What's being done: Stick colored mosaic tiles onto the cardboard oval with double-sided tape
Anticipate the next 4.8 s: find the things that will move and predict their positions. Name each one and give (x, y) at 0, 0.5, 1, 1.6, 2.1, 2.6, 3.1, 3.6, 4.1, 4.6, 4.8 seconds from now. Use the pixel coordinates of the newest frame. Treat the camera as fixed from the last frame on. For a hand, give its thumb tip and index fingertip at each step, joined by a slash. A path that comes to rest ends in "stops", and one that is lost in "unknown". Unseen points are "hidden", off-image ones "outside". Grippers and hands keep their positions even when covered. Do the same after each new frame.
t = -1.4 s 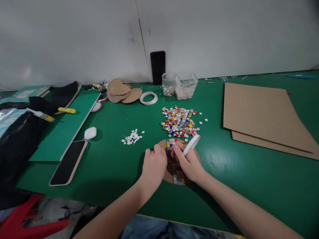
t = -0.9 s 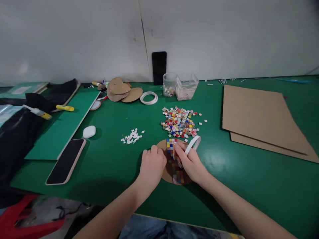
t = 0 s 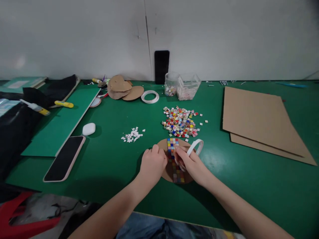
white double-sided tape roll: (195, 148) (197, 149) (194, 151) (192, 151) (191, 153) (191, 152) (191, 154) (210, 141) (210, 139) (209, 138) (213, 140)
left hand: (160, 154)/(160, 158) (160, 154)/(160, 157) (160, 155)/(160, 158) (161, 155)/(160, 158) (161, 155)/(161, 158) (162, 155)/(160, 158) (161, 154)/(161, 158) (159, 136)/(156, 145) (170, 133)/(170, 124) (172, 131)/(170, 132) (170, 128)/(167, 132)
right hand: (175, 146)/(178, 161) (175, 146)/(180, 161) (174, 150)/(179, 165) (175, 153)/(180, 167) (173, 159)/(179, 170) (174, 157)/(181, 170) (172, 156)/(175, 168) (186, 141)/(187, 153) (186, 138)/(183, 131) (186, 136)/(183, 134) (188, 134)/(185, 132)

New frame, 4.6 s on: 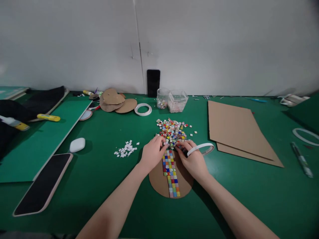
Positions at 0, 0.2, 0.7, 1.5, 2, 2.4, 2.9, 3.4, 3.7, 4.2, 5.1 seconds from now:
white double-sided tape roll: (200, 149) (204, 151) (197, 147) (205, 142) (200, 140) (193, 141) (192, 140) (182, 145) (181, 145) (179, 147) (182, 145)
left hand: (167, 144)/(164, 144) (164, 141)/(162, 144) (171, 145)/(170, 145) (160, 137)/(162, 135) (156, 138)/(162, 139) (163, 140)/(163, 132) (166, 141)/(167, 137) (176, 149)/(172, 154) (174, 147)/(171, 154) (173, 145)/(168, 155) (176, 148)/(172, 156)
right hand: (180, 148)/(177, 146) (181, 146)/(178, 144) (178, 144)/(178, 153) (186, 137)/(184, 145) (180, 141)/(186, 151) (175, 146)/(182, 147) (180, 143)/(180, 146) (175, 146)/(176, 154) (174, 146)/(176, 154) (174, 148)/(176, 157) (175, 146)/(176, 153)

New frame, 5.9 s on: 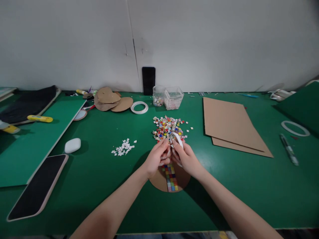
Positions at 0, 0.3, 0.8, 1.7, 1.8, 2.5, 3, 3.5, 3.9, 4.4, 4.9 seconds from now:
white double-sided tape roll: (177, 141) (176, 142) (179, 142) (184, 139) (183, 138) (178, 141) (178, 142) (182, 143) (183, 145) (183, 144) (181, 144)
left hand: (170, 140)/(168, 149) (167, 139)/(167, 147) (160, 132)/(160, 144) (152, 128)/(159, 127) (158, 131)/(161, 138) (172, 146)/(170, 156) (170, 147)/(171, 153) (173, 149)/(173, 154) (172, 149)/(171, 157) (173, 150)/(174, 156) (170, 148)/(173, 154)
right hand: (172, 142)/(176, 152) (169, 149)/(167, 152) (172, 142)/(169, 148) (177, 136)/(178, 148) (176, 137)/(178, 147) (174, 144)/(174, 152) (174, 142)/(173, 151) (176, 144)/(173, 151) (175, 149)/(169, 152) (176, 147)/(172, 152) (173, 148)/(169, 154)

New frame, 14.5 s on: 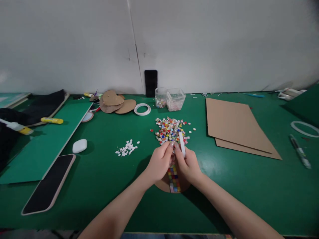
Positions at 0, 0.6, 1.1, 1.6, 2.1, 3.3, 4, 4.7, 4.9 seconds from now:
left hand: (173, 144)/(172, 154) (171, 145)/(170, 154) (169, 146)/(169, 153) (172, 143)/(170, 152) (177, 146)/(173, 153) (171, 145)/(169, 153) (172, 141)/(173, 148) (167, 139)/(165, 152) (169, 139)/(168, 150)
right hand: (174, 148)/(173, 155) (174, 147)/(176, 157) (173, 146)/(169, 148) (174, 146)/(172, 152) (176, 145)/(175, 150) (175, 146)/(176, 157) (177, 144)/(178, 153) stops

